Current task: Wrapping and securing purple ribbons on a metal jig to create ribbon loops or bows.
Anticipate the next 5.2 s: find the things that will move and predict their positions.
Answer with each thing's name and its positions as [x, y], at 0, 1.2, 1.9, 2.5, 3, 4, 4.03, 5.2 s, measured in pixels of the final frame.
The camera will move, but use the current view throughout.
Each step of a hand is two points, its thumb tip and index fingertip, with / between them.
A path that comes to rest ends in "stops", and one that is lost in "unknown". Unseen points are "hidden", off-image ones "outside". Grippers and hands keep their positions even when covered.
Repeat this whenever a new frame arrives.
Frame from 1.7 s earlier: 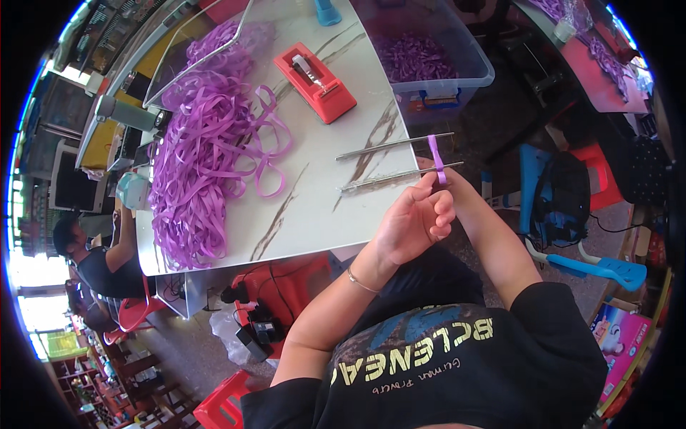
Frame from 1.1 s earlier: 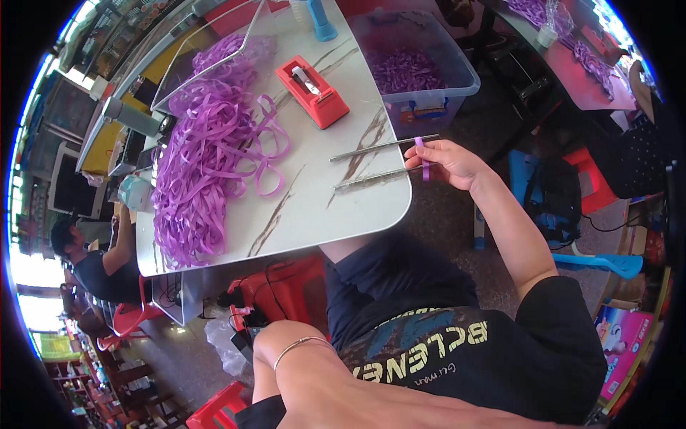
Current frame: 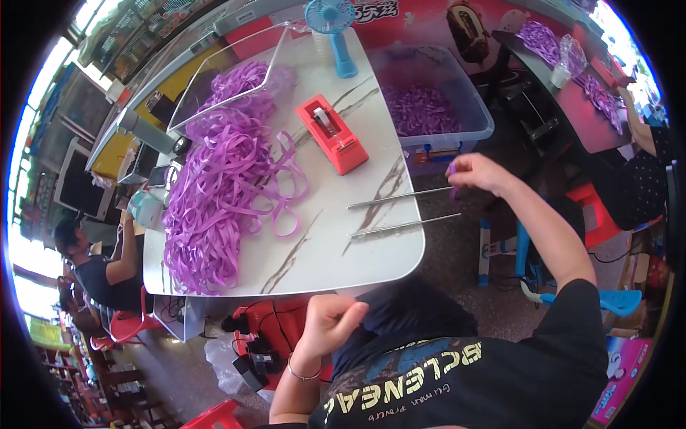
purple ribbon loop: [283, 217] [285, 216] [283, 239] [361, 276] [432, 287] [455, 262] [455, 261] [456, 240]
left hand: [363, 305]/[350, 323] [282, 211]/[276, 202] [343, 261]/[341, 256] [378, 307]/[375, 300] [416, 309]/[425, 292] [444, 272]/[454, 268] [443, 271]/[453, 266] [452, 209]/[462, 216]
right hand: [451, 181]/[449, 177] [381, 263]/[385, 262] [377, 246]/[373, 250] [401, 263]/[381, 266] [478, 267]/[438, 272] [464, 263]/[457, 251] [463, 260]/[458, 249] [454, 279]/[443, 279]

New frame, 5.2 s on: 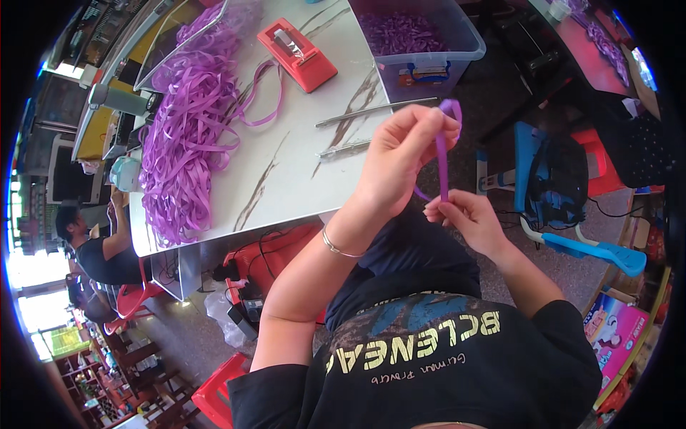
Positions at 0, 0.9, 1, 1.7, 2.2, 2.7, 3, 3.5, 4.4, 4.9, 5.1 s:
purple ribbon loop: [442, 156] [436, 163] [437, 164] [430, 170] [454, 141] [432, 106] [423, 115] [420, 113] [436, 196] [450, 207] [465, 173]
left hand: [432, 115]/[446, 124] [350, 177]/[357, 191] [351, 182]/[357, 197] [416, 163]/[411, 177] [436, 118]/[436, 114] [409, 88]/[407, 87] [412, 99]/[408, 95] [415, 99]/[405, 97] [411, 96]/[401, 96] stops
right hand: [443, 205]/[432, 205] [506, 166]/[505, 154] [510, 163]/[512, 146] [447, 166]/[433, 170] [479, 132]/[474, 144] [444, 110]/[437, 113] [432, 119]/[425, 122] [427, 119]/[421, 120] [452, 292]/[447, 288] [478, 311]/[462, 301] [545, 283]/[497, 236]

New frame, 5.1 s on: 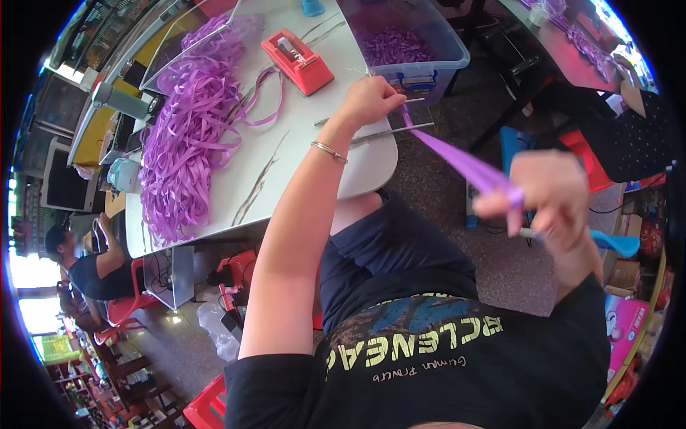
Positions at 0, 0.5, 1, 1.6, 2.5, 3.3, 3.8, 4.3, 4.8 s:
purple ribbon loop: [456, 160] [397, 72] [409, 130] [417, 111] [413, 123] [411, 119] stops
left hand: [403, 100]/[398, 103] [402, 103]/[395, 108] [399, 102]/[394, 102] [403, 105]/[396, 105] [407, 106]/[399, 104] [402, 113]/[402, 110] [393, 130]/[421, 140] [386, 127]/[424, 135] [390, 127]/[416, 138]
right hand: [539, 223]/[489, 198] [377, 6]/[364, 21] [413, 135]/[411, 151] [433, 85]/[413, 88] [421, 139]/[417, 142] [417, 141]/[412, 149] [419, 138]/[415, 144] [424, 136]/[415, 143] [365, 51]/[357, 54]

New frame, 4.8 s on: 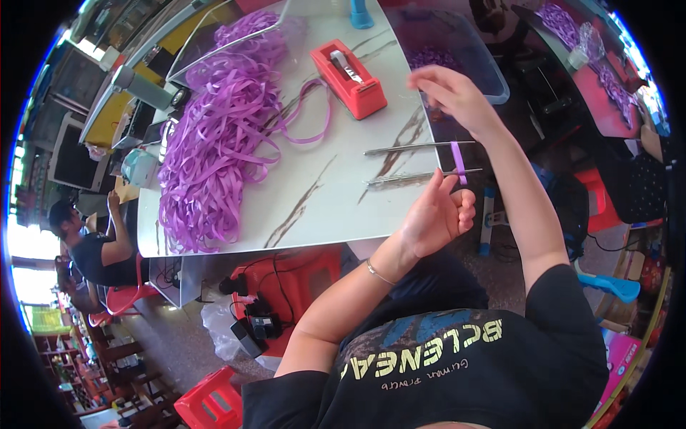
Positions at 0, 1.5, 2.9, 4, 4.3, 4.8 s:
purple ribbon loop: [458, 162] [460, 179] [461, 164] stops
left hand: [439, 168]/[463, 184] [443, 168]/[468, 181] [440, 167]/[456, 187] [450, 173]/[470, 179] [469, 196]/[470, 182] [469, 197]/[468, 181]
right hand: [424, 85]/[413, 86] [371, 94]/[375, 102] [371, 95]/[380, 99] [465, 171]/[475, 168] [482, 198]/[489, 194] [481, 203]/[487, 200]

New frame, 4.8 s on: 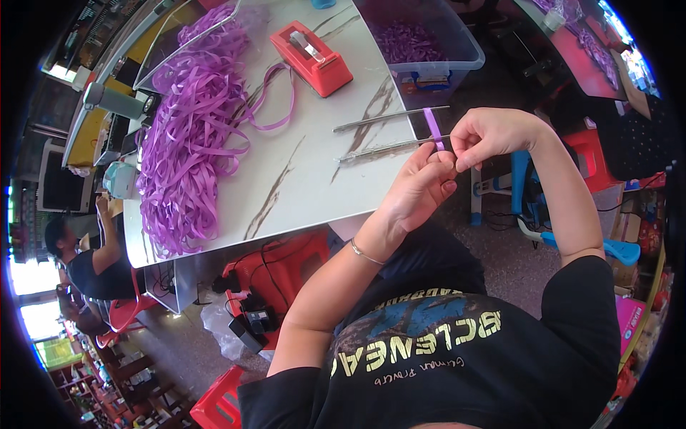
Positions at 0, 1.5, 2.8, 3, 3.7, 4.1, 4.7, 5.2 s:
right hand: [462, 168]/[469, 165] [437, 128]/[445, 122] [427, 130]/[419, 138] [430, 130]/[424, 137] [440, 120]/[442, 132] [435, 129]/[433, 137] [420, 126]/[411, 139] [424, 133]/[449, 132]

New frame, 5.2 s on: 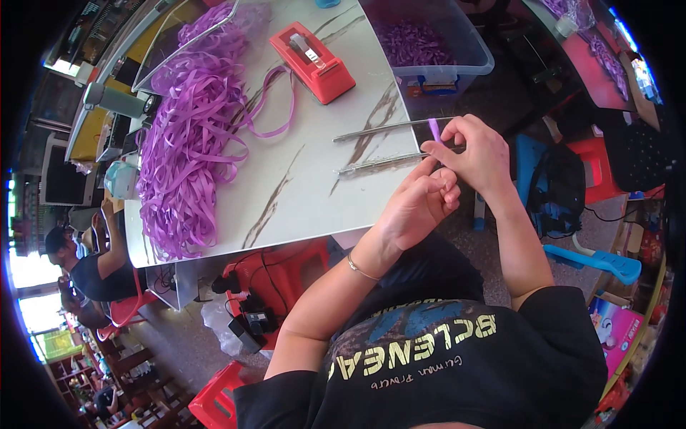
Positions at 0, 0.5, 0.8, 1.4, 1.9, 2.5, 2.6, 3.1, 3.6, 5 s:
purple ribbon loop: [435, 132] [440, 142] [440, 143] [438, 143] [439, 142] [439, 142] [440, 138] [520, 160] [481, 143] hidden
left hand: [444, 177]/[447, 163] [445, 178]/[446, 164] [445, 178]/[448, 165] [444, 180]/[449, 165] [445, 177]/[450, 160] [448, 179]/[452, 167] [456, 197]/[458, 168] [331, 214]/[349, 157] outside/[380, 419] [268, 136]/[259, 118]
right hand: [428, 144]/[454, 144] [444, 136]/[448, 141] [435, 141]/[432, 146] [417, 151]/[411, 153] [441, 124]/[426, 131] [435, 126]/[423, 131] [437, 126]/[424, 130] [521, 153]/[514, 147] [477, 150]/[471, 143] [442, 135]/[436, 143]

